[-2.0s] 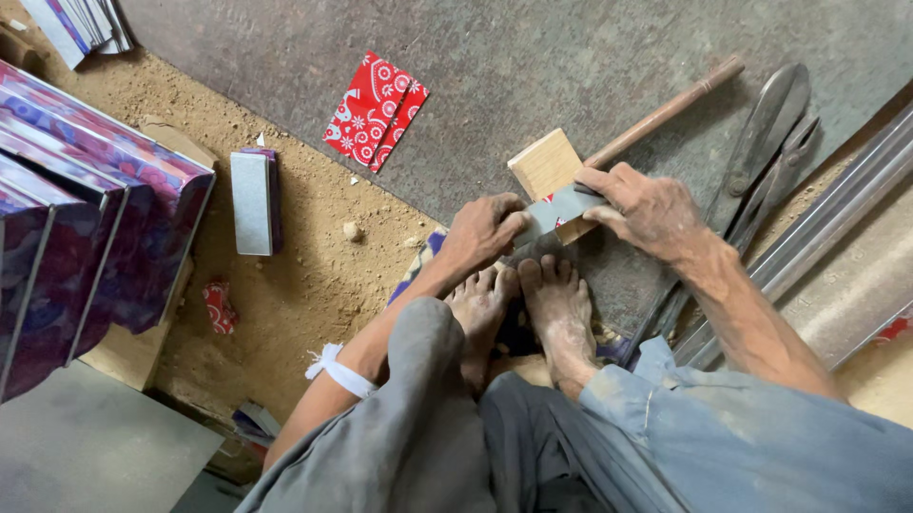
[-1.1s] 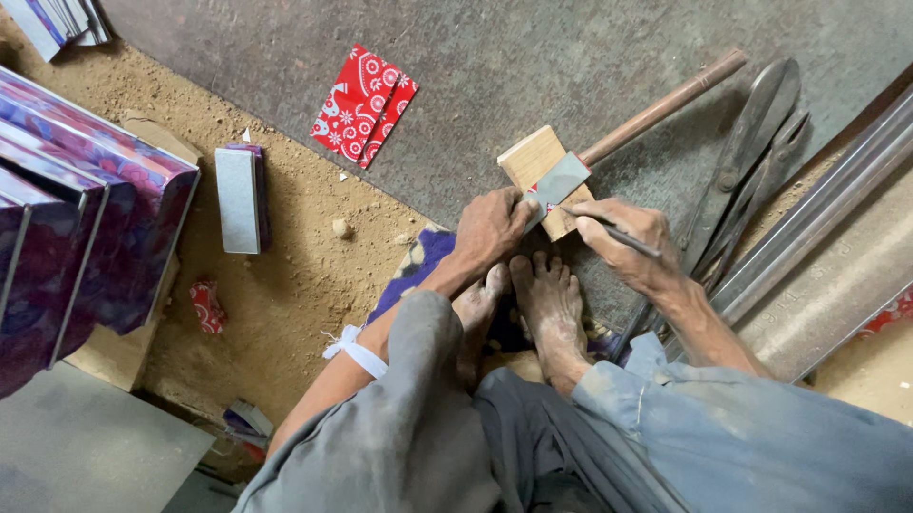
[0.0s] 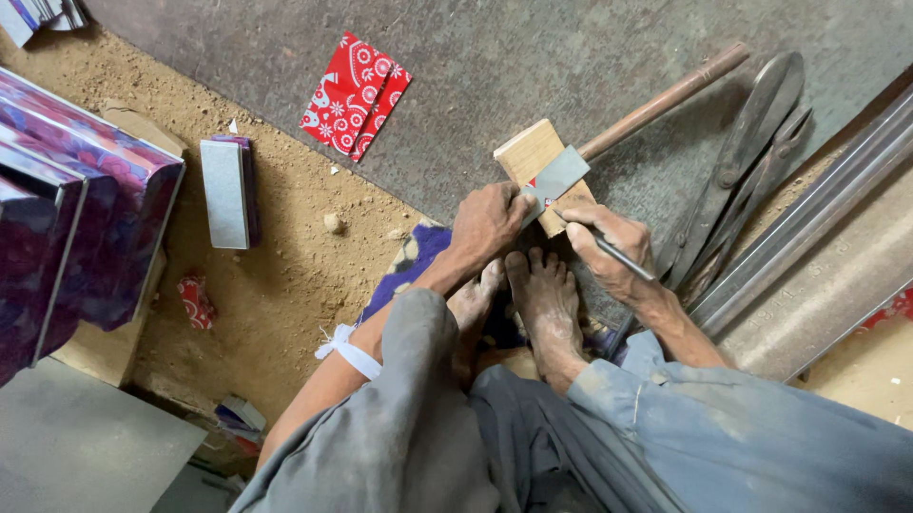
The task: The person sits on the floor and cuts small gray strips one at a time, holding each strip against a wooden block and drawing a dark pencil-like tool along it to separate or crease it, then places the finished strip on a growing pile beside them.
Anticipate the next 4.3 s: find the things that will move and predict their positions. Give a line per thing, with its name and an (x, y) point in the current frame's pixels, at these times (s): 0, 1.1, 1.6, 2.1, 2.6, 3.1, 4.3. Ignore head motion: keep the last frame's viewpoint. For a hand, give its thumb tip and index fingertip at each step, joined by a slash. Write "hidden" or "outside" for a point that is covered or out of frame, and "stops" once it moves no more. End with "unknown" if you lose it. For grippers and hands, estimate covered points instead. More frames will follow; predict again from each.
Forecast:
dark metal scriber: (608, 248) (612, 233) (593, 204) (584, 173) (641, 198) (600, 213) (589, 197)
notched gray template strip: (548, 187) (552, 189) (549, 192) (547, 200) (486, 156) (353, 105) (525, 223)
red patterned strip with gray back: (541, 188) (544, 190) (543, 193) (542, 197) (481, 159) (359, 112) (346, 95)
left hand: (529, 199)/(519, 206) (535, 200)/(525, 207) (536, 205)/(528, 211) (537, 204)/(525, 210) (462, 181)/(457, 168) (331, 116)/(327, 115) (248, 182)/(194, 166)
right hand: (575, 228)/(572, 217) (573, 219)/(566, 209) (556, 202)/(550, 198) (552, 182)/(554, 178) (599, 173)/(585, 174) (574, 197)/(566, 197) (558, 204)/(556, 212)

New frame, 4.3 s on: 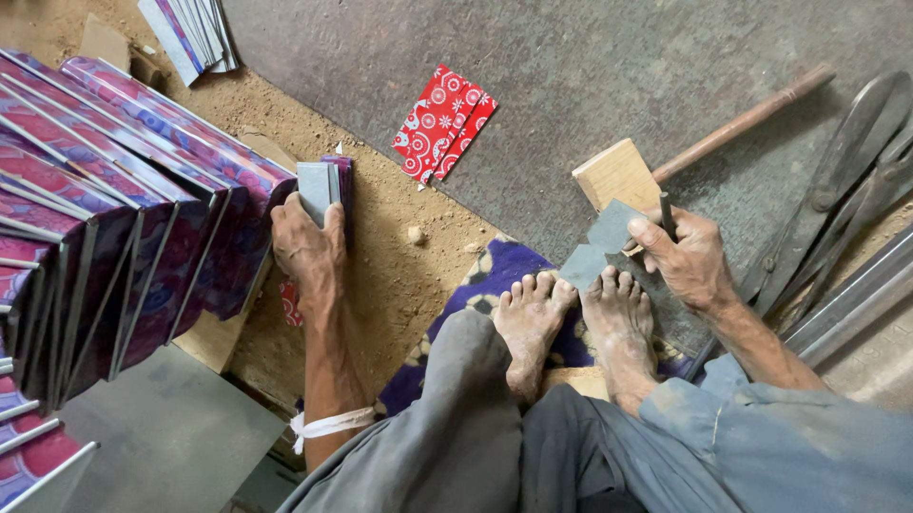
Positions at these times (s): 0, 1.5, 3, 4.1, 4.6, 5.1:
dark metal scriber: (668, 219) (654, 222) (696, 204) (706, 240) (671, 245) (674, 261)
notched gray template strip: (598, 247) (582, 255) (615, 230) (607, 207) stops
gray metal strip: hidden (538, 232) (611, 233) (607, 207) stops
left hand: (337, 209)/(296, 195) (529, 222)/(526, 222) (596, 272)/(584, 222) (587, 217)/(581, 215) stops
right hand: (634, 227)/(631, 236) (622, 234)/(615, 227) (657, 209)/(659, 200) (680, 232)/(678, 222) (631, 234)/(628, 220) (636, 240)/(636, 229)

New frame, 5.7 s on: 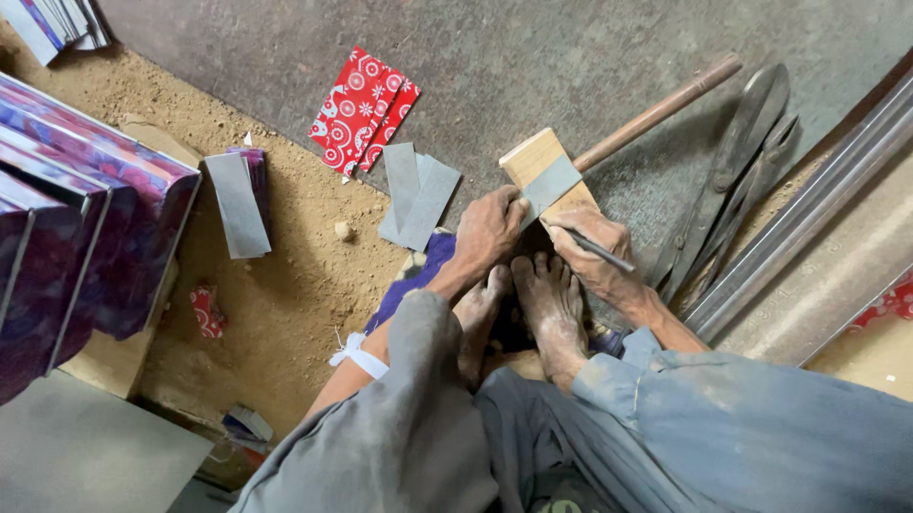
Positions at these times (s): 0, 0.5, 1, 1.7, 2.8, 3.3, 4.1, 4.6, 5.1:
dark metal scriber: (591, 247) (584, 199) (575, 187) (608, 166) (584, 189) (581, 196) (572, 195) (574, 197) (576, 214)
notched gray template strip: (544, 191) (540, 192) (536, 207) (543, 195) (523, 215) (526, 221) (531, 250) stops
gray metal strip: (544, 191) (540, 192) (535, 207) (543, 196) (375, 126) stops
gray metal strip: (429, 202) (429, 202) (429, 202) (429, 202) (429, 202) (442, 181) (525, 251) (528, 248) (535, 247)
left hand: (524, 201)/(520, 200) (527, 201)/(524, 197) (528, 206)/(524, 205) (529, 207)/(522, 194) (485, 207)/(485, 212) (444, 192)/(433, 193) (527, 228)/(546, 220) (528, 221)/(549, 226) (536, 228)/(553, 227)
right hand: (556, 233)/(557, 222) (548, 200)/(541, 192) (549, 199)/(547, 195) (561, 171)/(557, 170) (553, 199)/(550, 204) (556, 207)/(555, 203) (548, 211)/(552, 191) (549, 216)/(555, 194) (566, 241)/(560, 201)

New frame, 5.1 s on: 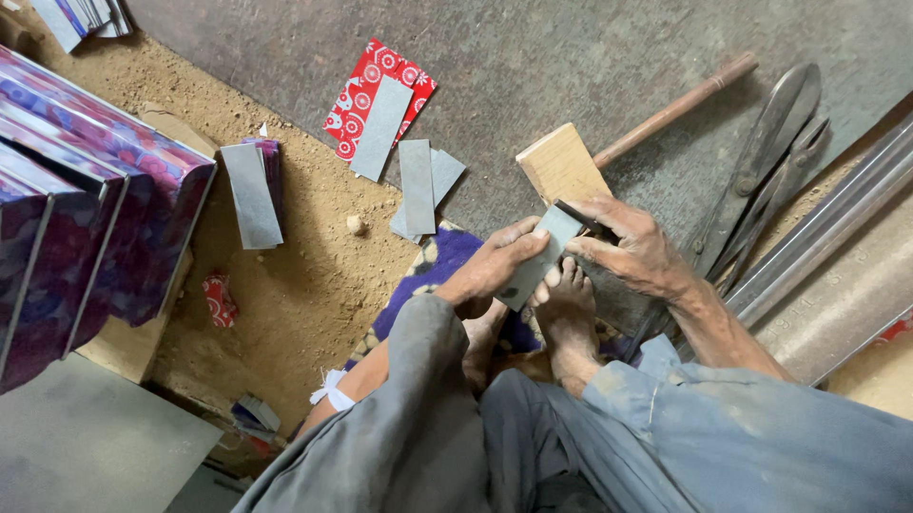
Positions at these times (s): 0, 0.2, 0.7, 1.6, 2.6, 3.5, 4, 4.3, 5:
dark metal scriber: (585, 221) (586, 219) (621, 193) (637, 227) (614, 241) (604, 187) (586, 163) (606, 158) (634, 216)
notched gray template strip: (539, 256) (539, 249) (557, 227) (557, 182) (558, 181) (556, 181) (550, 189) (556, 184) (569, 173)
gray metal strip: (539, 256) (540, 248) (557, 227) (557, 182) (558, 181) (556, 181) (549, 190) (555, 185) (568, 174)
left hand: (543, 235)/(561, 233) (545, 234)/(562, 233) (526, 242)/(531, 233) (530, 192)/(523, 187) (530, 193)/(527, 181) (534, 189)/(532, 177) (537, 189)/(533, 177) stops
right hand: (574, 249)/(569, 207) (575, 245)/(569, 207) (597, 210)/(593, 190) (609, 227)/(609, 214) (577, 216)/(580, 204) (569, 188)/(561, 177) (564, 175)/(564, 164) (577, 168)/(574, 161) (599, 203)/(591, 189)

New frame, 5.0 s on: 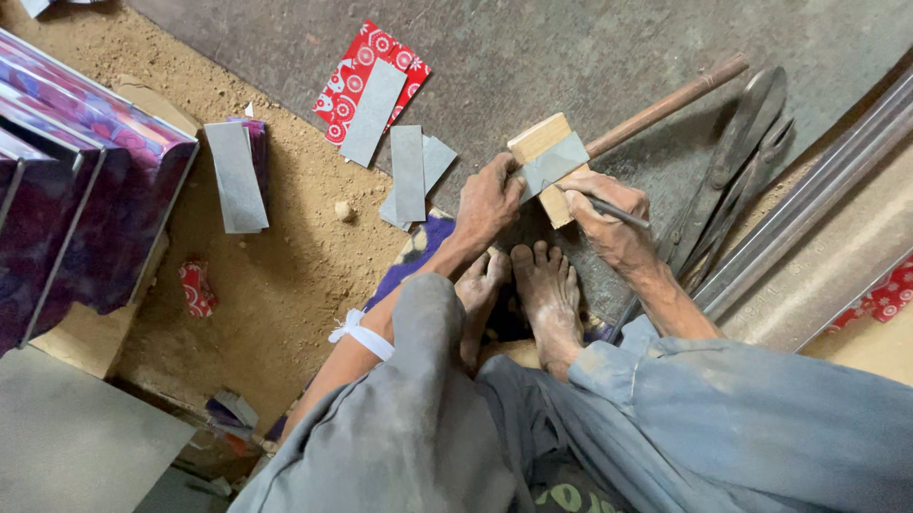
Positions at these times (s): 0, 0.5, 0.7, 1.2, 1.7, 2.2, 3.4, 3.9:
dark metal scriber: (605, 207) (617, 210) (611, 208) (607, 206) (605, 204) (577, 197) (610, 181) (622, 167)
notched gray template strip: (545, 168) (414, 106) (362, 87) (418, 135) (476, 184) (534, 234) (554, 198) (542, 178)
gray metal strip: (545, 168) (414, 106) (363, 80) (354, 84) stops
gray metal strip: (429, 171) (429, 171) (429, 171) (433, 159) (485, 161) (537, 233) (559, 194) (551, 171)
left hand: (519, 179)/(516, 167) (384, 125)/(388, 118) (333, 100)/(329, 102) (424, 171)/(395, 164) (465, 179)/(452, 177) (540, 222)/(542, 197) (534, 209)/(546, 211) (527, 185)/(531, 191)
right hand: (573, 195)/(566, 181) (595, 193)/(580, 198) (589, 191)/(575, 199) (583, 193)/(572, 206) (581, 193)/(572, 185) (558, 207)/(554, 184) (581, 200)/(594, 157) (602, 176)/(607, 151)

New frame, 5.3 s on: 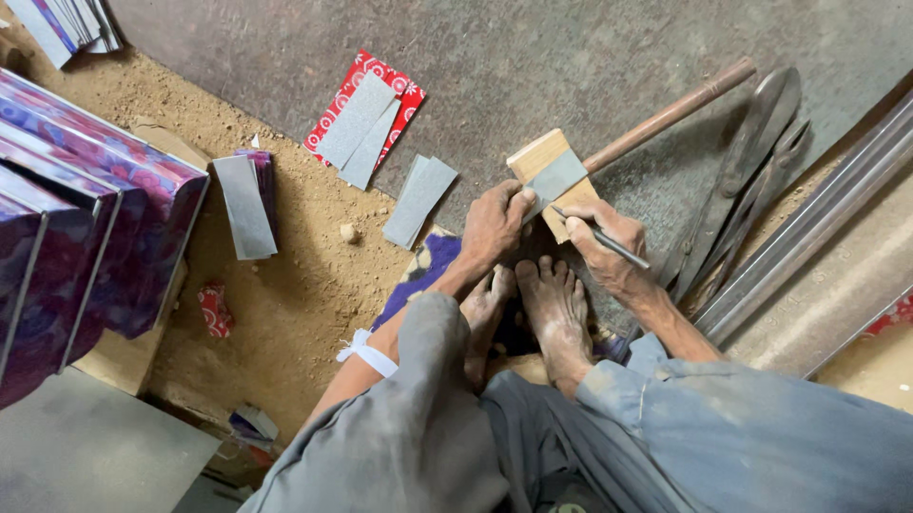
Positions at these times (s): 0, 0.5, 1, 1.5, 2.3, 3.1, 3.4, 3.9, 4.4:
dark metal scriber: (603, 238) (594, 254) (596, 189) (589, 184) (645, 179) (617, 214) (617, 217) (583, 220) (591, 208)
notched gray template strip: (548, 184) (550, 182) (548, 176) (544, 185) (541, 184) hidden hidden (523, 233) (527, 235)
gray metal strip: (548, 184) (550, 182) (547, 176) (543, 185) (540, 185) (361, 122) stops
gray metal strip: (424, 201) (424, 201) (424, 201) (424, 201) (424, 201) (428, 189) (422, 189) (521, 238) (534, 242)
left hand: (529, 194)/(528, 196) (528, 195)/(528, 196) (533, 191)/(532, 191) (532, 193)/(531, 193) (513, 195)/(509, 190) (408, 183)/(397, 175) (419, 213)/(396, 198) (506, 252)/(492, 239) (512, 246)/(511, 239)
right hand: (573, 222)/(572, 210) (559, 235)/(558, 226) (561, 185)/(555, 182) (555, 191)/(551, 186) (598, 165)/(586, 156) (591, 193)/(575, 202) (589, 197)/(575, 209) (555, 218)/(554, 188) (557, 218)/(557, 203)

